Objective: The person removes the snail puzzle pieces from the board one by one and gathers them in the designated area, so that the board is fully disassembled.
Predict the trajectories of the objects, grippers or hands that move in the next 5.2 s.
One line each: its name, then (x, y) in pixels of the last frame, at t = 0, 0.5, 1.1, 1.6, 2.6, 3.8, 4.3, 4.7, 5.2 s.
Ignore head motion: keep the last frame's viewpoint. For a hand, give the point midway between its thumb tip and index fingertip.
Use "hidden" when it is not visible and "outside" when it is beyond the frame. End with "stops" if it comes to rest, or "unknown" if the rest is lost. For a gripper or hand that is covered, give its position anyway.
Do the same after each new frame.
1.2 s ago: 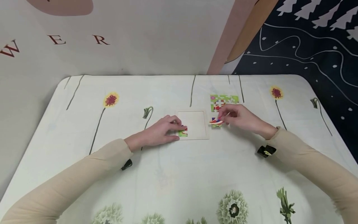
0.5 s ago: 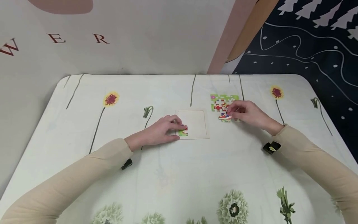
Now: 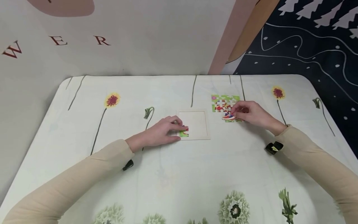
left hand: (179, 134) (179, 134) (178, 134) (179, 134) (179, 134) (179, 116) (179, 117) unknown
right hand: (227, 114) (227, 114) (227, 114) (227, 116) (226, 119) (190, 127) (182, 127) stops

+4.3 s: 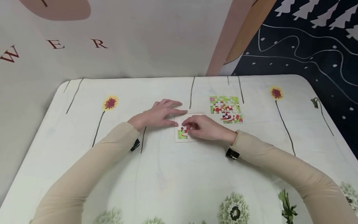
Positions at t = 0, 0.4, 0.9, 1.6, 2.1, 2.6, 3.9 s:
green corner puzzle piece: (182, 134) (182, 134) (183, 133) (193, 128) (206, 123) (212, 120) (216, 119)
right hand: (181, 129) (180, 129) (181, 128) (193, 122) (205, 116) (211, 115) (214, 114)

